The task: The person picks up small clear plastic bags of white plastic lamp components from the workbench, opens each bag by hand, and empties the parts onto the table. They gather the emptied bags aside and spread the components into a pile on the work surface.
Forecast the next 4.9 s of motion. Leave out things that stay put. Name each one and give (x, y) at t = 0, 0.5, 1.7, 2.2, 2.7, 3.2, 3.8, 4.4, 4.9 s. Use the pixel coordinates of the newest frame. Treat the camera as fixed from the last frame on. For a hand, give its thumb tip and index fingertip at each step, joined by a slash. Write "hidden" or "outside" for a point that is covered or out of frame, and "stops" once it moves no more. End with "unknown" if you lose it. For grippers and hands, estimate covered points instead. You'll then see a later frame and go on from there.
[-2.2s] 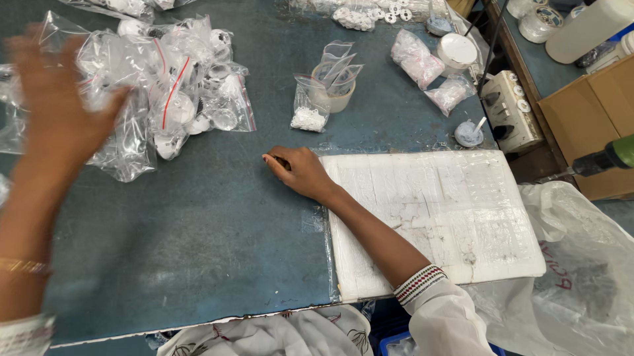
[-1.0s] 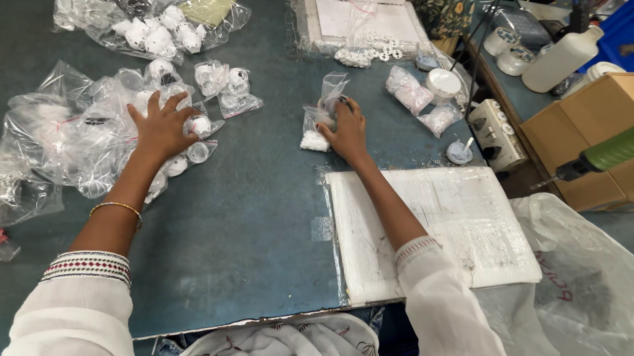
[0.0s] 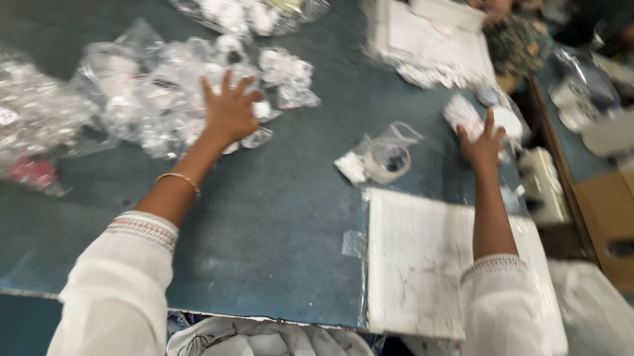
large clear plastic bag: (124, 89) (124, 89) (159, 134) (186, 120) (160, 131) (135, 120) (116, 117) (95, 125) (79, 129)
pair of bags of pinkish-white parts: (468, 121) (449, 114) (162, 133) (135, 105) (42, 118) stops
small clear bag of lamp components: (295, 93) (295, 93) (295, 93) (295, 93) (295, 93) (295, 93) (295, 93) (295, 93) (299, 80)
red-striped zip bag of lamp components: (243, 131) (248, 119) hidden hidden (238, 132) (238, 132) (238, 132) (232, 164) (215, 158)
left hand: (258, 109)/(269, 90) (273, 112)/(272, 71) (202, 152)/(200, 134) (231, 183)/(234, 157) (201, 170)/(200, 167) (169, 157)/(164, 158) (152, 150)/(143, 149) (86, 139)/(78, 132) (267, 183)/(261, 144)
right hand: (451, 118)/(494, 92) (437, 115)/(452, 118) (195, 149)/(193, 127) (153, 149)/(138, 114) (209, 190)/(207, 188) (253, 72)/(246, 67) (128, 84)/(128, 51) (204, 139)/(209, 128) (270, 85)/(279, 51)

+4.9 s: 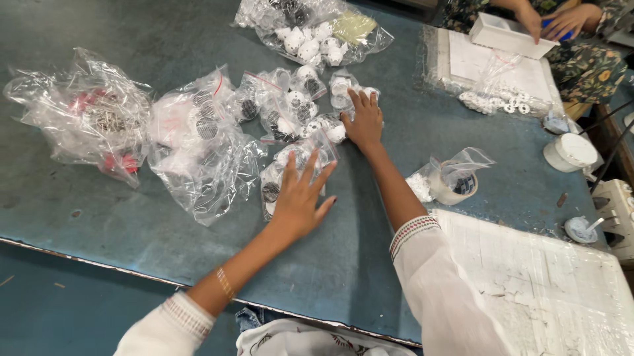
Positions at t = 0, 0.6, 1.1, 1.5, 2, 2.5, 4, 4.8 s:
small clear bag of lamp components: (365, 105) (349, 141) (342, 207) (341, 199) (350, 238) (360, 253) (393, 234) (376, 213)
small clear bag of lamp components: (344, 88) (338, 116) (346, 137) stops
red-striped zip bag of lamp components: (292, 173) (271, 165) (262, 168) stops
bunch of round white lamp parts and lenses: hidden (349, 139) (346, 203) (342, 197) (346, 227) (363, 242) (400, 249) (384, 215)
left hand: (330, 198)/(329, 162) (310, 163)/(307, 138) (319, 178)/(327, 162) (326, 227)/(325, 218) (351, 255)/(353, 255) (363, 269)/(358, 271) (377, 205)/(381, 201) (344, 204)/(345, 190)
right hand: (335, 109)/(346, 79) (328, 175)/(331, 151) (372, 231)/(366, 218) (363, 257)/(359, 244) (364, 260)/(360, 259) (373, 257)/(366, 268) (424, 242)/(389, 225) (403, 206)/(406, 207)

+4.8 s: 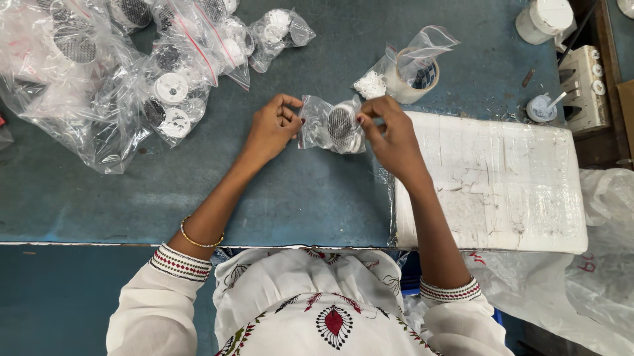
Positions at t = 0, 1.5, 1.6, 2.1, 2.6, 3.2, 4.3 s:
small clear bag of lamp components: (334, 125) (351, 117) (349, 114) (353, 118) (342, 124) (336, 123) (331, 116)
bunch of round white lamp parts and lenses: (343, 126) (342, 118) (339, 119) (350, 122) (337, 128) (332, 126) (325, 119)
left hand: (299, 120)/(298, 104) (331, 145)/(320, 87) (332, 142)/(322, 90) (327, 127)/(332, 113) (337, 135)/(332, 109) (326, 126)/(315, 116) (306, 125)/(309, 107)
right hand: (359, 113)/(363, 113) (367, 97)/(374, 96) (369, 93)/(376, 90) (367, 104)/(369, 87) (363, 112)/(368, 101) (354, 115)/(355, 104) (341, 113)/(352, 113)

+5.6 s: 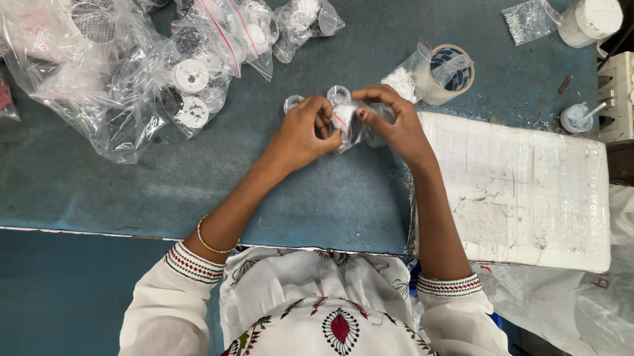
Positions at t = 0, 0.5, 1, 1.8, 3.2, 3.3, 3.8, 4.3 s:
small clear bag of lamp components: (357, 125) (381, 113) (377, 117) (275, 76) (319, 212) (315, 228) (303, 256) (274, 239)
small clear bag of lamp components: (306, 21) (306, 21) (306, 21) (303, 40) (343, 176) (331, 195) (319, 206) (305, 197)
bunch of round white lamp parts and lenses: (342, 117) (338, 111) (330, 118) (326, 113) stops
left hand: (341, 134)/(327, 118) (335, 130)/(323, 113) (345, 137)/(336, 102) (254, 71)/(247, 72) (354, 147)/(340, 156) (350, 172)/(337, 179) (323, 212)/(317, 207) (292, 199)/(295, 195)
right hand: (361, 115)/(357, 97) (387, 93)/(386, 96) (389, 101)/(384, 96) (362, 103)/(360, 99) (341, 193)/(340, 189) (337, 208)/(335, 211) (336, 196)/(327, 199) (317, 199)/(308, 196)

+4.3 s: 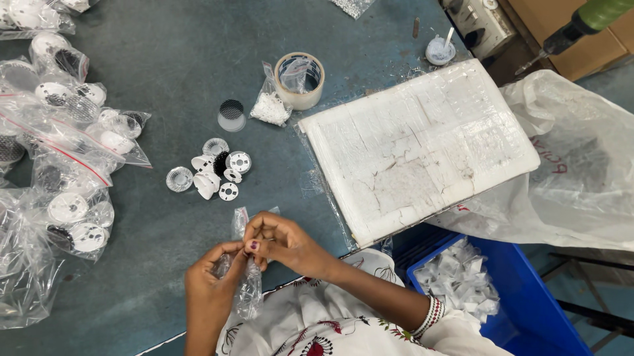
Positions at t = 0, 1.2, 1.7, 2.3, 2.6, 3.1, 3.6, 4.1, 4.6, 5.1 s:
small clear bag of lamp components: (246, 297) (269, 307) (250, 300) (268, 280) (256, 237) (269, 233) (278, 235) (276, 230) (281, 233) (282, 234)
small clear bag of lamp components: (246, 247) (267, 240) (288, 243) (290, 218) (299, 184) (291, 167) (295, 164) (290, 156) (303, 152) (329, 127)
bunch of round white lamp parts and lenses: hidden hidden (293, 265) (295, 230) (296, 211) (300, 175) (300, 174) (280, 168) (270, 174) (280, 172)
left hand: (245, 251)/(247, 246) (264, 246)/(258, 252) (275, 235)/(279, 235) (274, 221)/(254, 226) (256, 178)/(248, 192) (266, 190)/(261, 188) (275, 194)/(275, 193) stops
right hand: (253, 244)/(248, 244) (274, 232)/(279, 245) (304, 222)/(308, 242) (315, 199)/(297, 190) (333, 172)/(299, 179) (325, 149)/(321, 143) (323, 158)/(331, 165) (304, 143)/(310, 144) (315, 124)/(324, 124) (354, 80)/(362, 86)

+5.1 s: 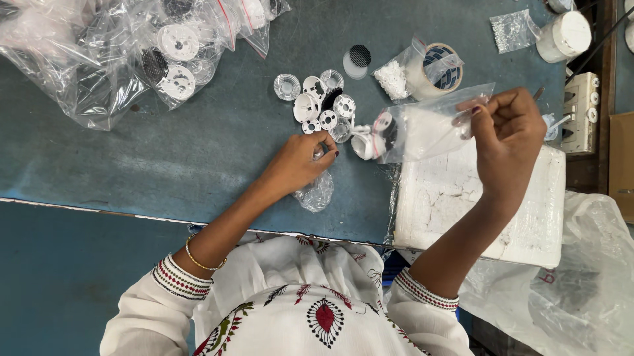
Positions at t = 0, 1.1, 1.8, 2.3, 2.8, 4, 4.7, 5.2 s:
small clear bag of lamp components: (314, 191) (254, 178) (159, 174) (215, 216) (259, 234) (238, 233) (244, 247) (239, 253)
small clear bag of lamp components: (421, 129) (254, 128) (121, 123) (244, 153) (286, 175) hidden (268, 182) (264, 187)
red-striped zip bag of lamp components: (184, 51) (184, 51) (247, 65) (298, 167) (308, 186) (298, 180) (292, 188) (297, 185)
left hand: (335, 153)/(333, 152) (265, 127)/(276, 127) (128, 111)/(93, 58) (276, 164)/(282, 155) (315, 190)/(309, 191) (290, 170)/(280, 186) (299, 201)/(289, 203) (295, 192)/(283, 196)
right hand: (480, 105)/(485, 114) (271, 133)/(257, 108) (272, 30)/(279, 27) (333, 127)/(338, 118) (325, 182)/(318, 196) (318, 165)/(301, 174) (296, 183)/(291, 190) (306, 173)/(302, 177)

